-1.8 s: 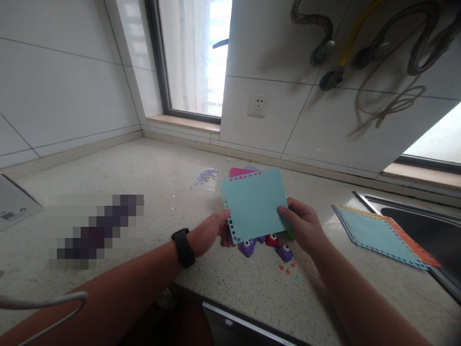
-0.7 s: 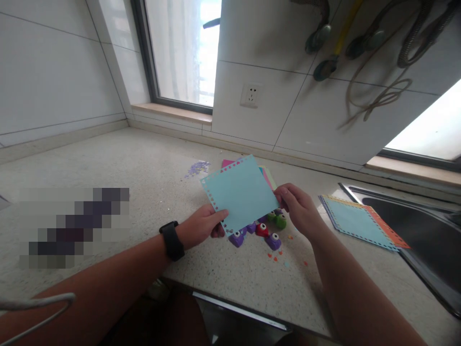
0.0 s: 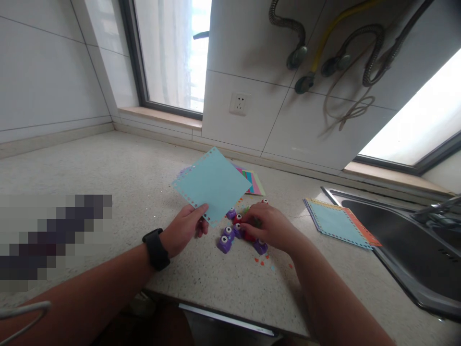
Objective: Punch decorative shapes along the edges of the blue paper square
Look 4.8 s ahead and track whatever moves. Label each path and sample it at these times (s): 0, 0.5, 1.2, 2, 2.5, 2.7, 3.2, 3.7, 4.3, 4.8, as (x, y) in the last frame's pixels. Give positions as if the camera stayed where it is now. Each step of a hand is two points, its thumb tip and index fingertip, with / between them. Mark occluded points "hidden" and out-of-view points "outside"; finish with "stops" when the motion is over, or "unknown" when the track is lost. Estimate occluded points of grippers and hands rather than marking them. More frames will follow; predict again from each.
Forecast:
light blue paper square: (212, 185) (212, 185) (199, 190) (196, 193) (197, 191) (198, 190) (209, 187) (211, 189) (217, 190) (217, 190)
purple craft punch: hidden (250, 205) (287, 197) (275, 211) (273, 211) (270, 209) (251, 206) (242, 216) (232, 223) (226, 225)
left hand: (208, 204)/(206, 218) (211, 206)/(207, 221) (214, 211)/(209, 230) (212, 212)/(207, 231) (211, 212)/(206, 230) (210, 212)/(205, 232) (214, 210)/(207, 231) (216, 213)/(207, 231) (215, 215)/(211, 232) (215, 215)/(210, 235)
right hand: (243, 226)/(245, 225) (248, 207)/(254, 203) (280, 208)/(295, 195) (260, 223)/(281, 206) (259, 223)/(278, 205) (258, 221)/(271, 204) (244, 211)/(249, 203) (238, 220)/(242, 217) (229, 223)/(229, 228) (225, 226)/(223, 232)

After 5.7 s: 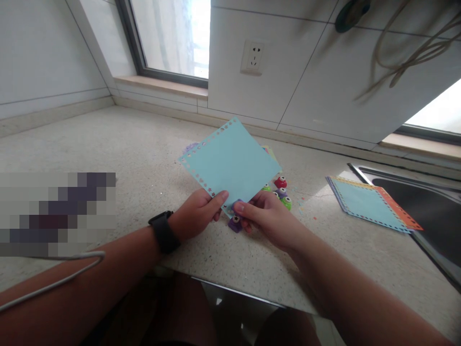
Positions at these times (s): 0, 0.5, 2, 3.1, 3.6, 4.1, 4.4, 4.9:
light blue paper square: (230, 164) (231, 162) (231, 162) (231, 164) (231, 164) (229, 160) (223, 159) (220, 156)
purple craft punch: (237, 206) (238, 206) (239, 206) (238, 206) (237, 206) (235, 206) (243, 200) (257, 186)
left hand: (226, 193)/(220, 216) (226, 193)/(220, 216) (227, 193)/(217, 218) (227, 194)/(220, 214) (227, 192)/(220, 215) (226, 190)/(219, 213) (223, 187)/(215, 210) (221, 183)/(227, 205)
right hand: (233, 206)/(238, 217) (232, 204)/(236, 218) (234, 204)/(240, 218) (232, 204)/(239, 221) (232, 206)/(235, 217) (230, 207)/(233, 216) (241, 196)/(247, 204) (258, 181)/(254, 182)

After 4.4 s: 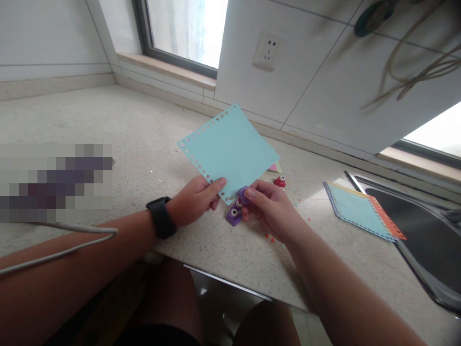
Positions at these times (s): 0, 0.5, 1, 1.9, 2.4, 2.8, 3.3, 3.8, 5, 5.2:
purple craft punch: (243, 194) (259, 183) (256, 202) (250, 216) stops
purple craft punch: hidden hidden hidden hidden (263, 194) (263, 195) (294, 167) (324, 167) (294, 182) (289, 177)
left hand: (225, 179)/(215, 202) (224, 176)/(227, 198) (227, 176)/(228, 187) (222, 174)/(225, 181) (225, 177)/(226, 180) (225, 178)/(225, 181) (228, 177)/(225, 177) (228, 177)/(224, 175) (231, 183)/(226, 182) (231, 183)/(224, 187)
right hand: (244, 189)/(248, 198) (262, 177)/(257, 178) (255, 204)/(256, 202) (266, 190)/(258, 197) (274, 183)/(274, 186) (262, 195)/(268, 193) (290, 169)/(302, 169) (309, 177)/(332, 172) (276, 186)/(294, 176) (275, 181)/(288, 173)

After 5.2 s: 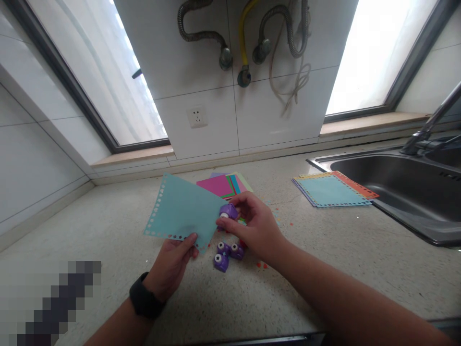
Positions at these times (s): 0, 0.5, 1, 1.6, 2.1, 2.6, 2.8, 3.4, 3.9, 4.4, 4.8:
light blue paper square: (184, 211) (189, 209) (194, 208) (193, 210) stops
purple craft punch: (228, 212) (223, 214) (215, 228) (212, 236) stops
right hand: (216, 222)/(229, 207) (216, 216)/(220, 215) (211, 228)/(218, 232) (207, 237)/(214, 241) (205, 238)/(214, 245) stops

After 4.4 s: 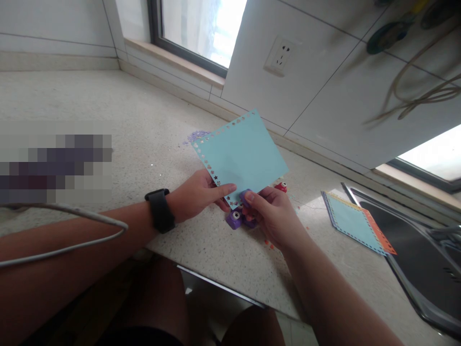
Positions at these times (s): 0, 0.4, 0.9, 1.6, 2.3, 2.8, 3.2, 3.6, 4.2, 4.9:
light blue paper square: (241, 157) (241, 156) (241, 154) (243, 155) (240, 154) (235, 148) (233, 149) (231, 152) (229, 153) (222, 156)
purple craft punch: (246, 196) (246, 197) (251, 195) (253, 196) (255, 197) (254, 204) stops
green craft punch: hidden hidden hidden (264, 191) (264, 191) (264, 191) (264, 191) (275, 181) (318, 165) (326, 188)
left hand: (239, 189)/(240, 189) (239, 190)/(240, 192) (239, 189)/(240, 188) (231, 174)/(235, 178) (230, 172)/(233, 177) (226, 171)/(228, 171) (228, 172)/(230, 172) (233, 181)/(231, 182) (233, 182)/(224, 192) (233, 185)/(221, 194)
right hand: (244, 192)/(244, 202) (244, 192)/(246, 202) (251, 188)/(253, 200) (270, 180)/(267, 184) (260, 193)/(263, 198) (259, 195)/(259, 199) (275, 185)/(275, 184) (275, 181)/(276, 182) (323, 173)/(329, 168) (314, 199)/(349, 183)

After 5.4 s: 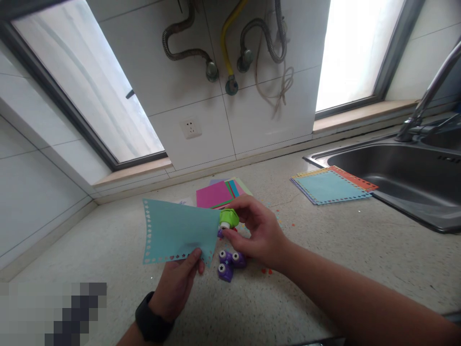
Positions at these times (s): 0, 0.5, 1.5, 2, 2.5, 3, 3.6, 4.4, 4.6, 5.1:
light blue paper square: (180, 232) (181, 232) (187, 222) (190, 222) stops
green craft punch: (229, 218) (228, 219) (221, 222) (217, 233) (217, 242) stops
left hand: (201, 248)/(199, 258) (200, 248)/(199, 261) (201, 246)/(202, 249) (202, 245)/(204, 250) (202, 248)/(206, 255) (203, 250)/(204, 260) (203, 251)/(203, 258) (203, 250)/(205, 257) (202, 250)/(205, 259) (204, 251)/(204, 261)
right hand: (223, 232)/(229, 214) (222, 232)/(225, 214) (214, 227)/(221, 226) (213, 235)/(219, 240) (210, 242)/(221, 246) (209, 243)/(220, 246) (209, 244)/(219, 247) stops

